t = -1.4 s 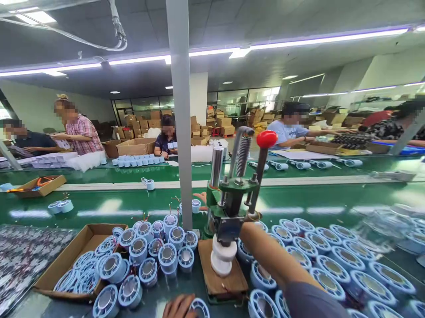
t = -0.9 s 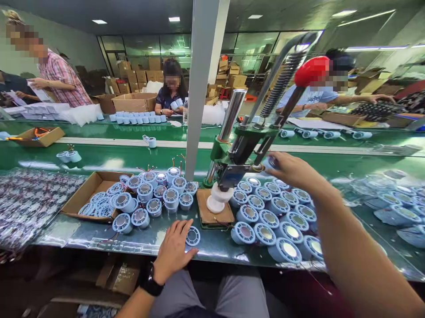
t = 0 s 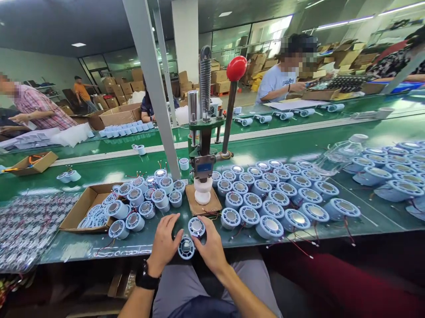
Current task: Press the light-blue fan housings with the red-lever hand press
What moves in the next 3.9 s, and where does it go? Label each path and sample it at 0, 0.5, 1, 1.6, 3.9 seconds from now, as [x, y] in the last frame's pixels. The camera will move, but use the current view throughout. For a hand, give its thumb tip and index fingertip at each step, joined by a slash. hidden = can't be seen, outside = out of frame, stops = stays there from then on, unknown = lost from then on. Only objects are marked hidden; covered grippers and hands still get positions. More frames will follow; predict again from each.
light-blue slotted ring cover: [187, 248] [193, 268] [196, 265] [170, 231] hidden
light-blue fan housing: [197, 228] [202, 234] [202, 233] [202, 236] [202, 197]
press lever with red knob: [231, 102] [231, 102] [231, 102] [231, 102] [241, 204]
left hand: [179, 228]/[179, 215] [181, 237]/[185, 229] [193, 266]/[198, 263] [165, 228]/[165, 224] [208, 199]/[201, 181]
right hand: [196, 235]/[196, 219] [203, 242]/[200, 224] [202, 243]/[200, 224] [202, 245]/[199, 228] [258, 251]/[253, 252]

